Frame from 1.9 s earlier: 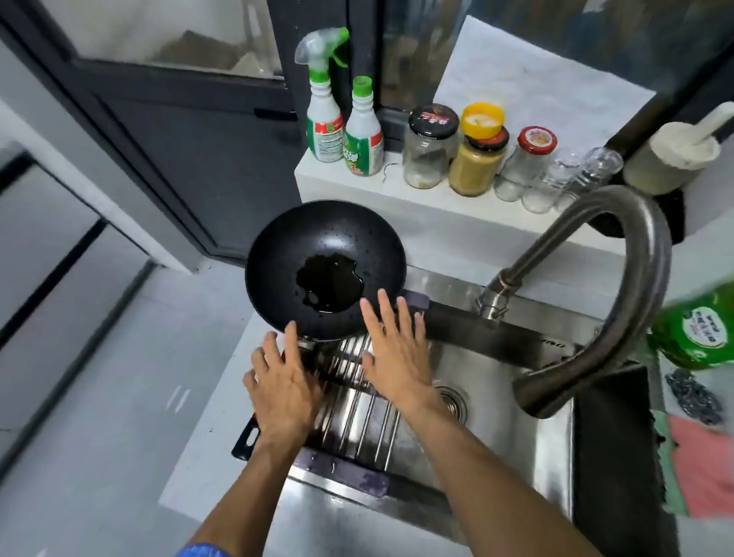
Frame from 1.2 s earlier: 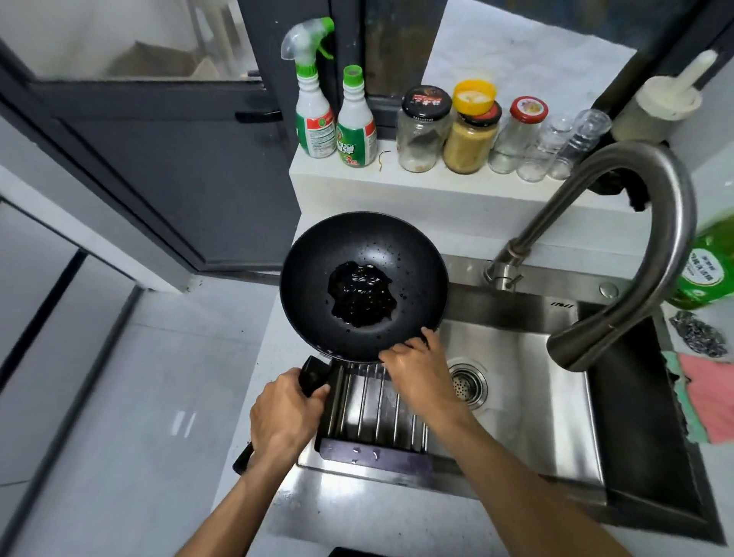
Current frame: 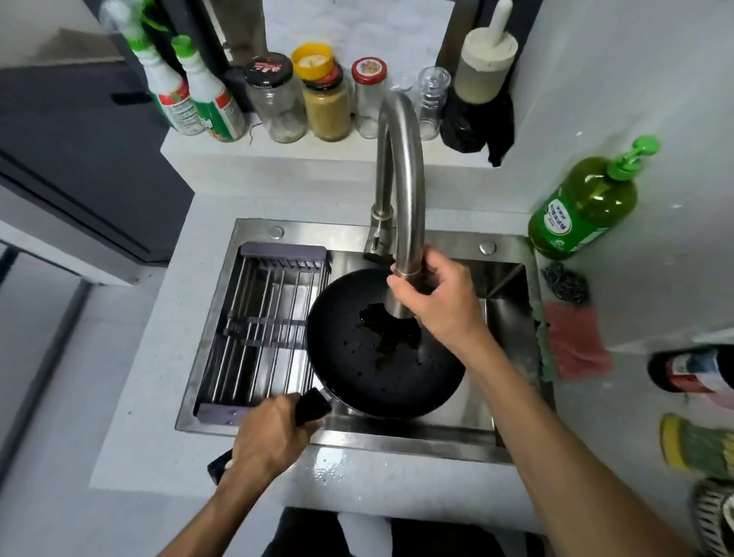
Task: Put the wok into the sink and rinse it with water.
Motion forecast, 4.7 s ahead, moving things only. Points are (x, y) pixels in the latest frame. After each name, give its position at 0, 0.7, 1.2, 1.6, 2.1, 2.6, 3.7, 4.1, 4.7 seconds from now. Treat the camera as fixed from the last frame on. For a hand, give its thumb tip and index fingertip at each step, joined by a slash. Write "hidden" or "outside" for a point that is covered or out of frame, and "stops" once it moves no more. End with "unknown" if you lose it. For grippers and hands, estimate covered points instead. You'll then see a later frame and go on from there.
black wok: (384, 343) (412, 336) (407, 326) (407, 326) (409, 336) (401, 340) (390, 337) stops
curved steel faucet spout: (400, 115) (450, 103) (450, 109) (450, 111) (453, 112) (451, 105) stops
steel pull-out spray head: (403, 295) (480, 261) (479, 260) (478, 264) (487, 264) (483, 314) (425, 303) (429, 280) (464, 282)
thin steel faucet lever: hidden (379, 241) (376, 232) (360, 251) stops
left hand: (327, 416)/(310, 410) (352, 397)/(343, 384) (381, 239)/(380, 236) (354, 250)/(356, 255) (335, 376)/(334, 366) (318, 413)/(317, 417) (317, 412)/(320, 411) (319, 410)/(321, 409) (321, 409)/(323, 402)
right hand: (399, 278)/(406, 273) (470, 253)/(472, 232) (467, 255)/(469, 237) (469, 257)/(469, 240) (469, 258)/(481, 267) (461, 312)/(474, 326) (418, 291)/(415, 303) (426, 275)/(423, 270) (455, 281)/(455, 283)

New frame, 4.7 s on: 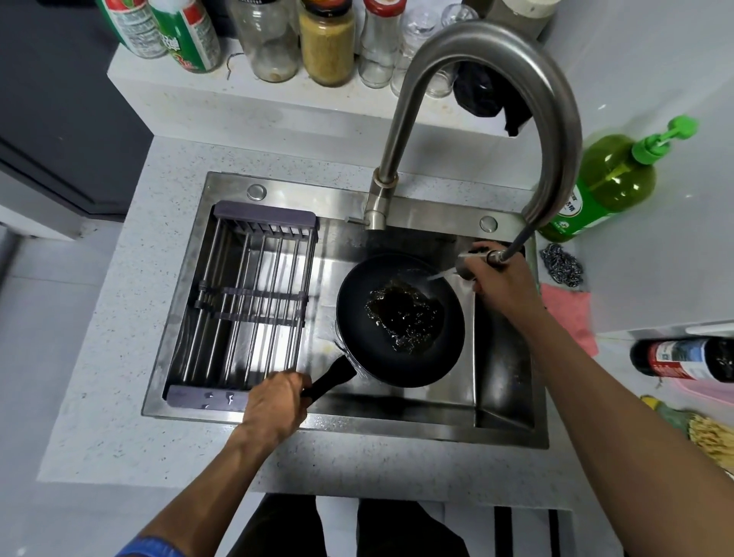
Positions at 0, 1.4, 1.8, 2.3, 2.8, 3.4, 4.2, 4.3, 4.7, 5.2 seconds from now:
steel pull-out spray head: (474, 263) (441, 306) (425, 282) (434, 262) (456, 261) (489, 293) (427, 280) (432, 270) (461, 277) (457, 291)
right hand: (467, 263)/(465, 263) (435, 292)/(436, 310) (424, 271)/(416, 275) (434, 258)/(432, 255) (455, 261)/(452, 259) (484, 279)/(493, 300) (428, 272)/(426, 290) (435, 264)/(432, 278) (454, 270)/(456, 284) (454, 278)/(457, 296)

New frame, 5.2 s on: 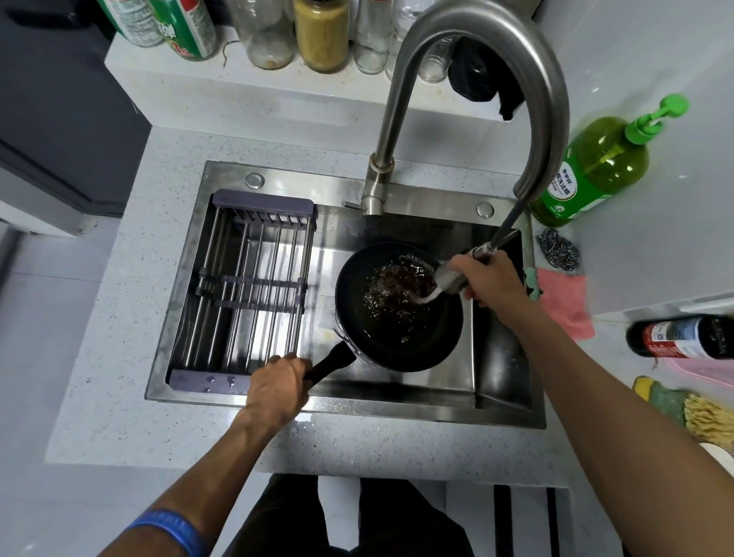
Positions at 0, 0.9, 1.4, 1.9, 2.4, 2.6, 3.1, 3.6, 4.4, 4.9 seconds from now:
black wok: (399, 307) (400, 306) (399, 305) (400, 306) (401, 306) (402, 306) (404, 305) (403, 305) (416, 310) (452, 316)
steel pull-out spray head: (454, 274) (468, 274) (433, 248) (420, 242) (469, 289) (440, 270) (483, 219) (488, 223) stops
left hand: (313, 376)/(309, 372) (312, 375)/(312, 371) (314, 373)/(311, 372) (314, 374)/(311, 374) (314, 375)/(311, 372) (316, 374)/(315, 370) (319, 374)/(317, 374) (323, 376)/(323, 365) (353, 366)/(345, 360) (366, 402)/(363, 401)
right hand: (450, 260)/(454, 277) (459, 264)/(464, 282) (434, 246)/(432, 253) (420, 243)/(418, 254) (459, 278)/(468, 295) (429, 266)/(439, 282) (477, 204)/(487, 224) (465, 311)/(473, 304) (464, 354)/(465, 333) (507, 321)/(510, 314)

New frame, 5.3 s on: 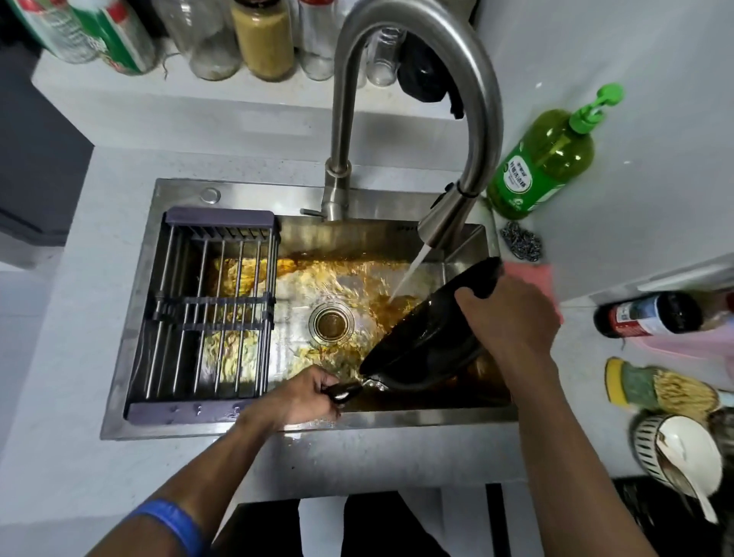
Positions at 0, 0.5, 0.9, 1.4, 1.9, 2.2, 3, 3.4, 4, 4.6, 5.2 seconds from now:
black wok: (430, 330) (403, 321) (383, 316) (378, 309) (380, 309) (379, 309) (381, 311) (388, 312) (401, 300) (391, 312) (390, 300)
curved steel faucet spout: (436, 23) (436, 23) (436, 23) (436, 23) (436, 23) (436, 23) (436, 23) (436, 23) (453, 58) (453, 57) (432, 27)
left hand: (337, 422)/(346, 414) (347, 385)/(321, 387) (340, 374)/(316, 374) (333, 369)/(313, 368) (336, 370)/(311, 370) (336, 370)/(313, 367) (336, 373)/(315, 370) (330, 370)/(316, 360) (345, 360)/(332, 365) (330, 373)/(314, 359) (314, 200)/(319, 204)
right hand: (468, 286)/(487, 309) (460, 354)/(464, 332) (411, 351)/(419, 323) (365, 323)/(379, 305) (341, 321)/(350, 310) (401, 292)/(395, 295) (401, 362)/(397, 364) (436, 237)/(448, 211) (429, 215)/(437, 222) stops

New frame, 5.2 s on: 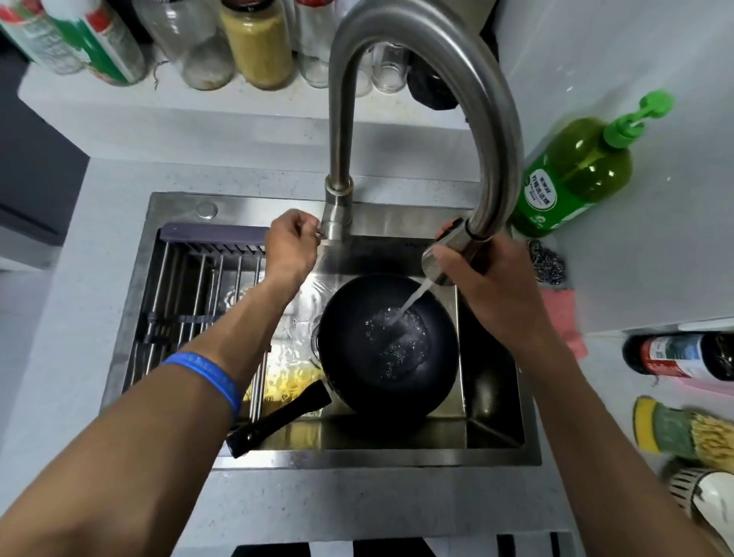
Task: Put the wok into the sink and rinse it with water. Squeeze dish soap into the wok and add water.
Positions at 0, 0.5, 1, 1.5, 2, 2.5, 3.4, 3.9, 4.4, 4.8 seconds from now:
black wok: (388, 347) (386, 355) (386, 355) (428, 359) (479, 326) (575, 216) (606, 217) (582, 232) (552, 243) (440, 335)
curved steel faucet spout: (442, 32) (394, 47) (281, 49) stops
steel pull-out spray head: (452, 251) (391, 292) (266, 291) stops
left hand: (312, 219)/(317, 224) (312, 407)/(310, 391) (331, 413)/(316, 402) (359, 421)/(330, 434) (381, 417)/(343, 406) (442, 321)/(385, 311) (474, 321)/(404, 306) (463, 326)/(398, 309) (442, 347)/(382, 338) (357, 432)/(308, 431)
right hand: (436, 250)/(443, 256) (373, 288)/(394, 296) (386, 356)/(377, 334) (494, 308)/(501, 302) (570, 383)/(561, 333) (659, 85)/(663, 85) (644, 89)/(630, 110) (642, 92)/(630, 111) (654, 74)/(649, 86) (314, 244)/(306, 198)

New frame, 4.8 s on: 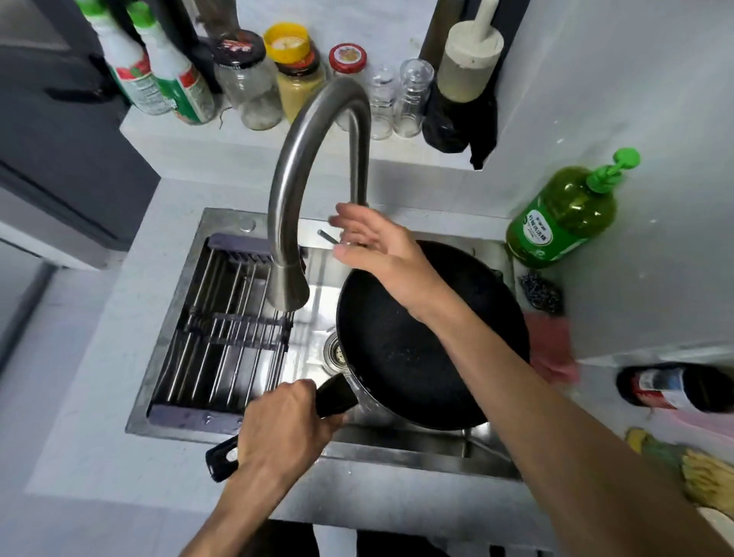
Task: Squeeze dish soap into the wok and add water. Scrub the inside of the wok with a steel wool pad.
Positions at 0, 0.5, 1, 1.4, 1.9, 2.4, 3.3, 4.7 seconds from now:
black wok: (427, 336) (392, 348) (385, 346) stops
curved steel faucet spout: (319, 109) (398, 109) (425, 110) (425, 110) (425, 110) (425, 110) hidden hidden
steel pull-out spray head: (288, 286) (409, 293) (444, 280) (444, 280) (444, 280) (444, 280) (444, 280) hidden
steel wool pad: (541, 293) (541, 293) (541, 293) (529, 284) (522, 289) (523, 277) (397, 342) (364, 330)
left hand: (350, 411)/(310, 407) (324, 416)/(295, 411) (332, 403)/(309, 402) (342, 241)/(330, 233) (328, 247)/(331, 250) (321, 234)/(323, 228) (323, 398)/(313, 389) (320, 399)/(314, 390)
right hand: (326, 249)/(324, 216) (403, 250)/(396, 244) (495, 311)/(494, 287) (514, 299)/(534, 283) (526, 300)/(528, 293) (522, 294)/(525, 289) (382, 364)/(390, 342) (359, 351)/(358, 334)

